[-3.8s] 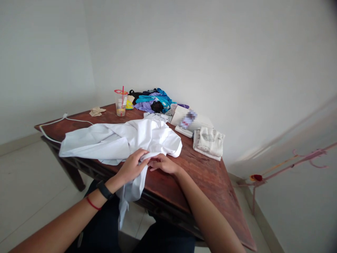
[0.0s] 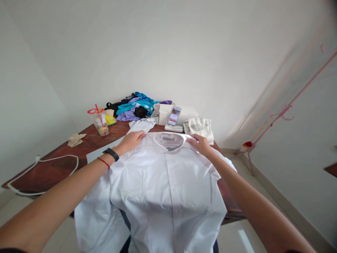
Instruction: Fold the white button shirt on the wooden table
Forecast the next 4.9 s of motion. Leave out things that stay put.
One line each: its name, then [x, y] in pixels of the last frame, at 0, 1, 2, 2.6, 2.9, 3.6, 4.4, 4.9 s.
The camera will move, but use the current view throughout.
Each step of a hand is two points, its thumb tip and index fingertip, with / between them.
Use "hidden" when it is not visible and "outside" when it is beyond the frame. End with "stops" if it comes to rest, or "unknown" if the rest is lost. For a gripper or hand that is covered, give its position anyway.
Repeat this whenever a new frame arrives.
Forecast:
white button shirt: [166, 193] [164, 183] [160, 185] [165, 186] [164, 186] [157, 186] [159, 187] [155, 184]
left hand: [145, 135]/[145, 138] [169, 152]/[171, 141] [167, 149]/[170, 151] [166, 148]/[168, 152] [166, 148]/[167, 151] [168, 150]/[174, 147] [170, 150]/[170, 147] [167, 155]/[171, 156]
right hand: [188, 139]/[189, 139] [171, 147]/[171, 138] unknown

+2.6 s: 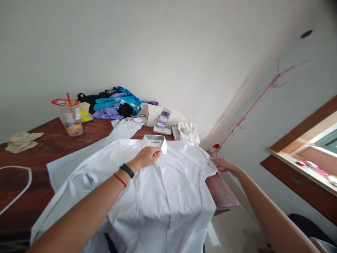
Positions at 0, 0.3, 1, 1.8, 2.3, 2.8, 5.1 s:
white button shirt: [156, 195] [156, 195] [153, 197] [152, 197] [153, 195] [156, 193] [163, 201]
left hand: [161, 153]/[162, 156] [161, 152]/[161, 156] [168, 155]/[170, 151] [167, 155]/[164, 151] [169, 161]/[171, 161] [161, 143]/[159, 135] [135, 159]/[136, 158]
right hand: [210, 161]/[209, 162] [213, 160]/[212, 163] [175, 142]/[172, 138] [192, 176]/[190, 162] [201, 154]/[199, 163] [160, 132]/[160, 132] unknown

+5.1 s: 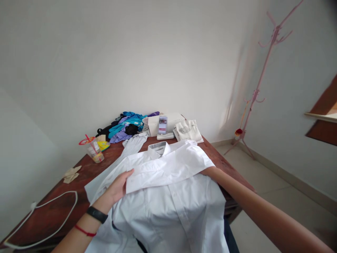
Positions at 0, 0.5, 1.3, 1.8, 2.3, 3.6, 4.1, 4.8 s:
white button shirt: [167, 200] [168, 199] [167, 200] [169, 197] [170, 197] [167, 194] [168, 189] [166, 190]
left hand: [136, 169]/[139, 168] [134, 165]/[135, 162] [130, 166]/[129, 158] [151, 174]/[152, 165] [153, 173]/[151, 164] [165, 169]/[164, 160] [161, 157]/[164, 153] [154, 155]/[154, 150]

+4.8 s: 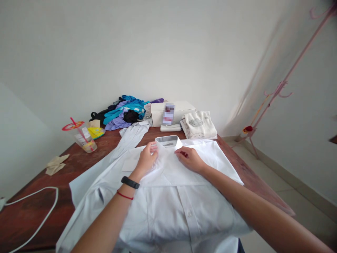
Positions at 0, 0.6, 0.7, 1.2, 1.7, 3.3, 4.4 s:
left hand: [157, 151]/[157, 144] [151, 143]/[155, 146] [151, 144]/[154, 146] [158, 148]/[162, 147] [156, 145]/[161, 142] [160, 154]/[160, 146] [176, 151]/[178, 151]
right hand: [178, 154]/[175, 154] [177, 156]/[174, 157] [176, 158]/[172, 158] [175, 162]/[169, 156] [173, 164]/[166, 153] [181, 150]/[177, 146] [182, 152]/[181, 154]

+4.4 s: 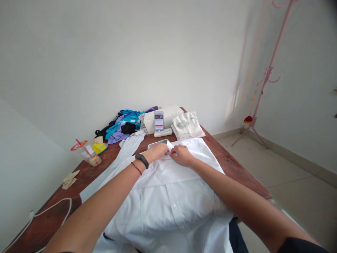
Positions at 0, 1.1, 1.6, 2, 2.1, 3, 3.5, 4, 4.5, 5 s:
white button shirt: [167, 195] [167, 195] [167, 195] [165, 194] [165, 194] [162, 209] [160, 211] [167, 200] [167, 201] [168, 203]
left hand: [166, 154]/[168, 153] [165, 148]/[164, 152] [169, 156]/[165, 147] [160, 160]/[158, 151] [152, 165]/[149, 153] unknown
right hand: [170, 154]/[171, 155] [170, 154]/[171, 155] [172, 151]/[175, 151] [176, 149]/[178, 147] [176, 149]/[178, 147] [183, 181]/[178, 181] [184, 183]/[182, 174] [190, 157]/[192, 149] stops

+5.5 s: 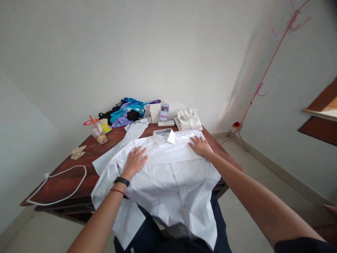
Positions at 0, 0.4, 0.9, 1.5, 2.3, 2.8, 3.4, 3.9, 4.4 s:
left hand: [146, 156]/[146, 149] [147, 156]/[146, 148] [147, 156]/[146, 148] [159, 152]/[159, 144] [163, 154]/[162, 146] unknown
right hand: [189, 143]/[191, 138] [189, 143]/[191, 138] [189, 143]/[191, 138] [177, 146]/[179, 139] [188, 142]/[189, 137] [193, 138]/[196, 134] [172, 153]/[172, 145] [188, 150]/[189, 143] [194, 146]/[195, 140]

